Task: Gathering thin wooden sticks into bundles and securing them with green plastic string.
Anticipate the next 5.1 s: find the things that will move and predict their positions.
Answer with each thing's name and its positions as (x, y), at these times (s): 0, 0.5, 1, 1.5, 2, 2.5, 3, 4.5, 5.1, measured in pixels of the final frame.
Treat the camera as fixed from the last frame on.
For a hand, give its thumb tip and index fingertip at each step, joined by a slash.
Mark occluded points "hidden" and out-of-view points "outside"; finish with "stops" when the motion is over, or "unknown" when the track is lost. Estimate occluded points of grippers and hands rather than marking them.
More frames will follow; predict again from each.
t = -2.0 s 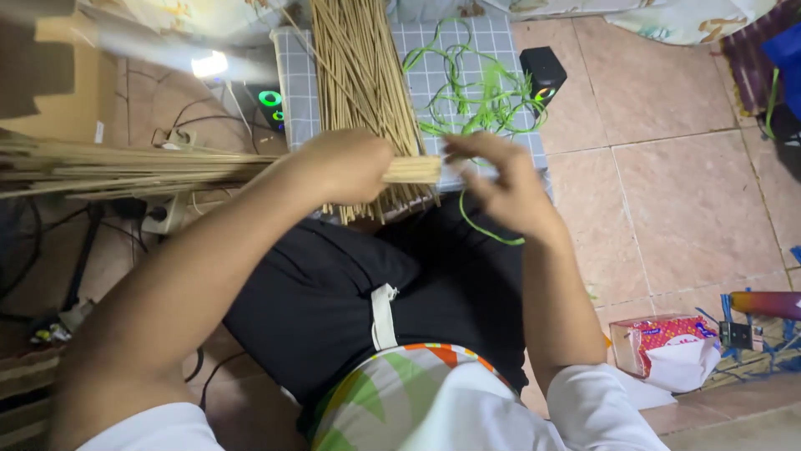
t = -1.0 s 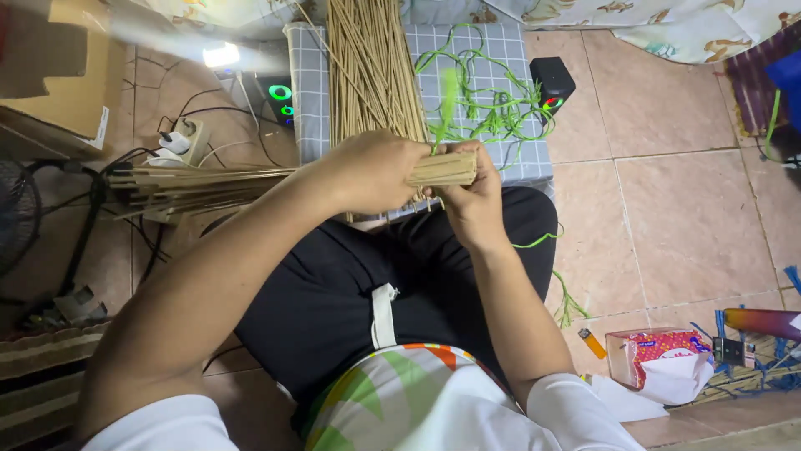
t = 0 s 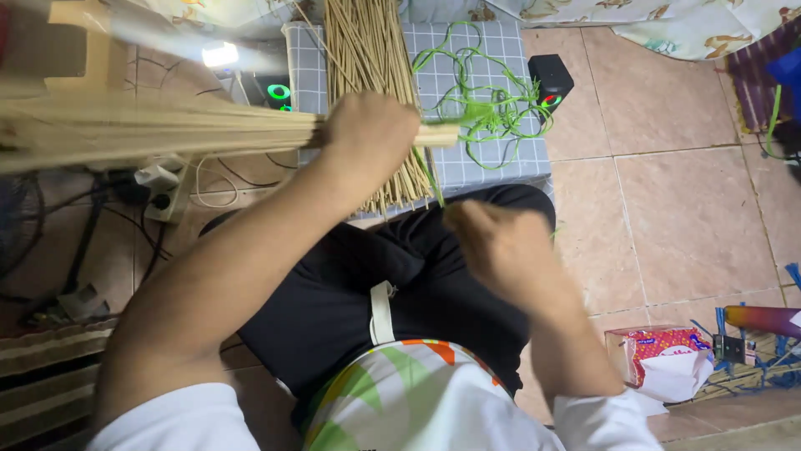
bundle of thin wooden sticks: (219, 130) (223, 153) (225, 171) (222, 184) (230, 183) (232, 182) (232, 195) (360, 258) (374, 225)
green plastic string: (428, 148) (411, 141) (419, 154) (422, 162) (424, 174) (425, 165) (422, 170) (431, 145) (409, 129)
left hand: (397, 118)/(387, 132) (380, 129)/(378, 139) (390, 141)/(386, 153) (395, 147)/(392, 162) (393, 158)/(393, 174) (401, 147)/(395, 163) (399, 163)/(391, 166) (421, 96)/(431, 155) (406, 106)/(399, 121)
right hand: (452, 220)/(457, 226) (420, 222)/(423, 221) (422, 239)/(432, 243) (411, 207)/(411, 216) (412, 229)/(412, 236) (421, 222)/(429, 231) (416, 215)/(411, 220) (457, 165)/(450, 181) (450, 136)/(435, 146)

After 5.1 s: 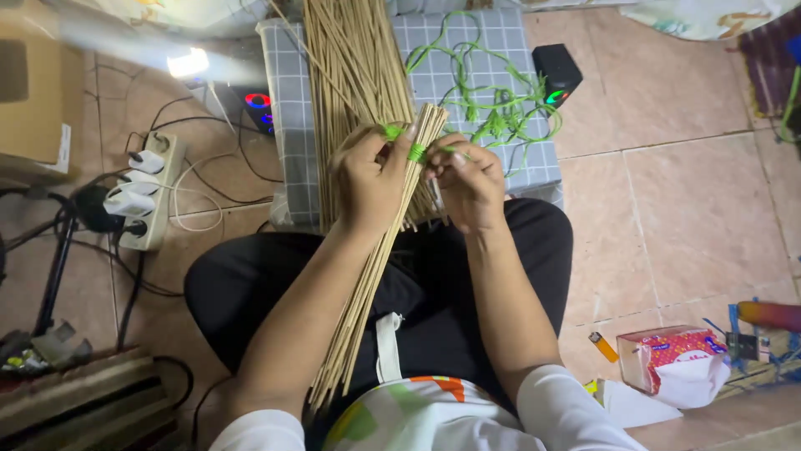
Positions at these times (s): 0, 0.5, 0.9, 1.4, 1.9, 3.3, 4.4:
bundle of thin wooden sticks: (379, 254) (359, 265) (355, 276) (373, 285) (378, 281) (368, 264) (378, 265)
green plastic string: (414, 149) (398, 116) (402, 123) (420, 170) (422, 166) (411, 153) (429, 161)
left hand: (412, 127)/(404, 142) (404, 129)/(403, 131) (420, 129)/(426, 106) (416, 139)/(410, 149) (406, 142)/(421, 140) (404, 137)/(407, 137) (414, 146)/(424, 146)
right hand: (458, 155)/(442, 165) (395, 149)/(395, 132) (393, 159)/(394, 144) (416, 168)/(414, 159) (434, 139)/(429, 154) (432, 163)/(453, 114) (422, 153)/(422, 147)

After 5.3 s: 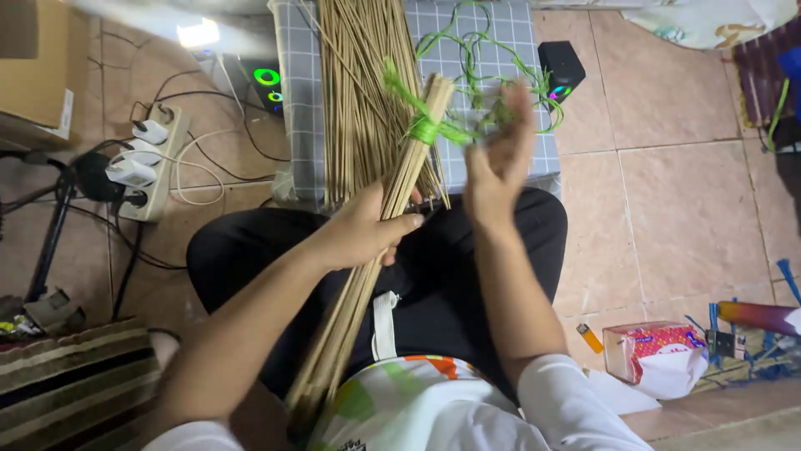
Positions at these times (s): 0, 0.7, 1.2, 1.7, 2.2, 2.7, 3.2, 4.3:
bundle of thin wooden sticks: (373, 251) (426, 87) (558, 49) (526, 32) (494, 47) stops
green plastic string: (424, 130) (508, 235) (536, 194) (515, 146) stops
left hand: (414, 225)/(413, 205) (438, 247)/(462, 200) unknown
right hand: (468, 153)/(521, 86) (504, 233)/(509, 197) (549, 177)/(582, 144) (527, 136)/(549, 98) (437, 225)/(433, 207) (408, 203)/(417, 199) (420, 189)/(425, 194) (435, 155)/(449, 149)

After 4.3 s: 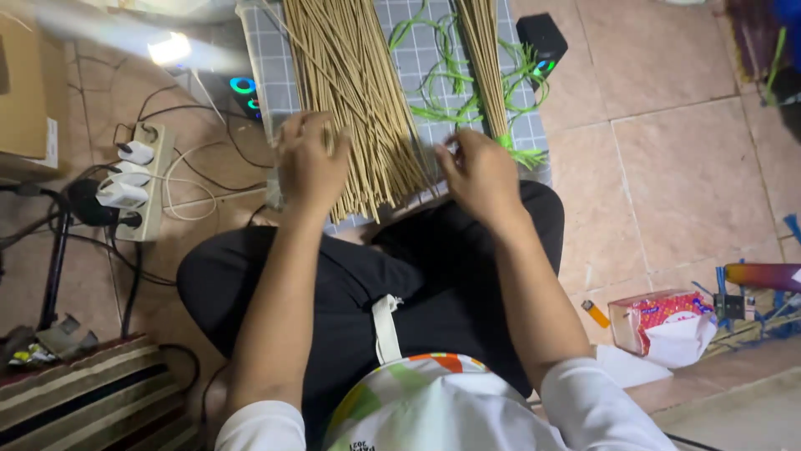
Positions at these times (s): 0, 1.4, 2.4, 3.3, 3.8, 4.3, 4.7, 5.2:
bundle of thin wooden sticks: hidden hidden (391, 65) (388, 61) (445, 87) (321, 93) (220, 61) (246, 50)
pile of loose wooden sticks: (353, 88) (346, 82) (333, 69) (340, 80) stops
left hand: (348, 128)/(332, 117) (345, 122)/(318, 111) (379, 152)/(389, 126) (385, 153)/(393, 136) (388, 145)/(397, 129) (383, 118)/(386, 110) (273, 55)/(256, 59) (298, 76)/(307, 73)
right hand: (435, 158)/(448, 150) (387, 140)/(413, 115) (394, 139)/(410, 103) (397, 143)/(410, 112) (475, 199)/(468, 178) (391, 218)/(383, 176) (412, 172)/(432, 155) (427, 186)/(428, 169)

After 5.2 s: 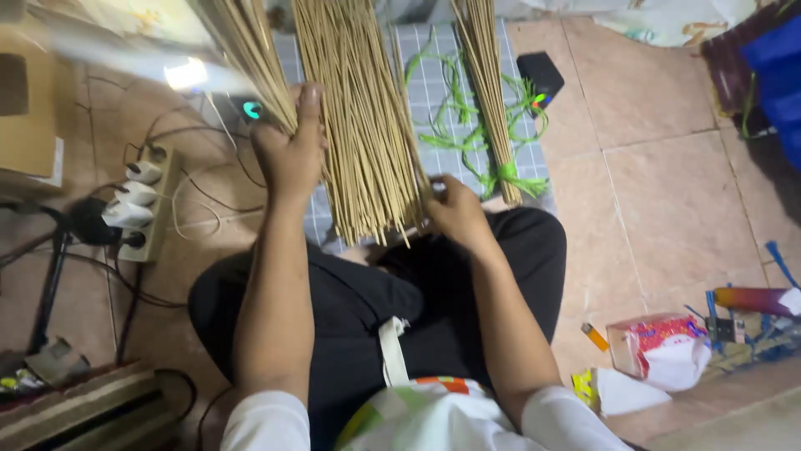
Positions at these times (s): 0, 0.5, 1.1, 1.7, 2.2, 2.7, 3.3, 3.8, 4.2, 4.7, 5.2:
bundle of thin wooden sticks: (263, 73) (246, 80) (279, 96) (249, 95) (216, 69) (230, 69) (252, 101) (288, 108) (248, 110) (194, 104) (211, 82)
single thin wooden stick: (409, 113) (412, 104) (376, 107) hidden hidden hidden hidden hidden hidden hidden hidden
single thin wooden stick: hidden hidden hidden hidden hidden (404, 98) (451, 108) (341, 148) hidden hidden hidden
left hand: (312, 98)/(319, 95) (300, 91)/(314, 87) (323, 102)/(351, 89) (334, 112)/(354, 112) (283, 82)/(290, 80) (295, 88)/(303, 80) (302, 95)/(327, 98) (315, 136)/(348, 103) (316, 115)/(321, 112) (273, 92)/(284, 87) (288, 105)/(296, 98)
right hand: (430, 204)/(430, 187) (451, 189)/(455, 185) (424, 185)/(415, 176) (347, 217)/(353, 178) (414, 187)/(424, 175) (427, 177)/(430, 171) (510, 210)/(508, 200) (396, 197)/(389, 187) (363, 216)/(364, 168) (387, 170)/(402, 149) (424, 199)/(423, 178)

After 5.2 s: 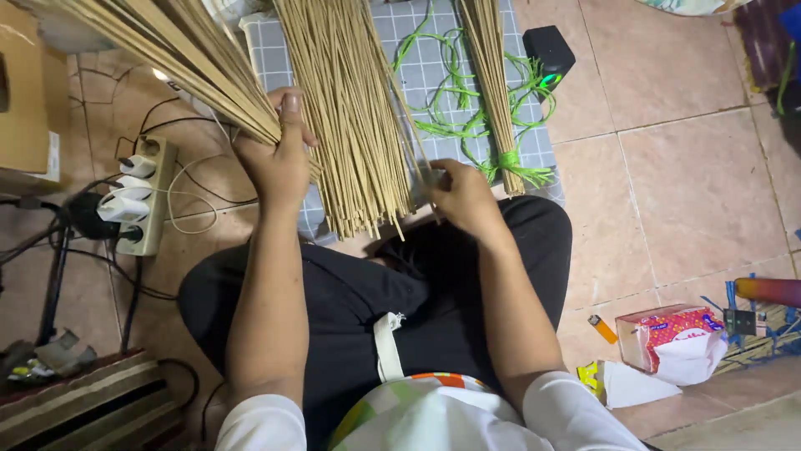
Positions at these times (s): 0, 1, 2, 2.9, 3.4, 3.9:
bundle of thin wooden sticks: (213, 78) (241, 112) (269, 97) (192, 91) (243, 110) (221, 123)
left hand: (291, 101)/(299, 93) (314, 123)/(321, 99) (326, 109)/(349, 93) (285, 114)/(288, 102) (302, 111)/(322, 108) (308, 123)/(319, 112)
right hand: (430, 195)/(429, 173) (400, 182)/(394, 177) (410, 187)/(410, 172) (411, 199)/(413, 178) (456, 208)/(450, 185) (403, 191)/(399, 168)

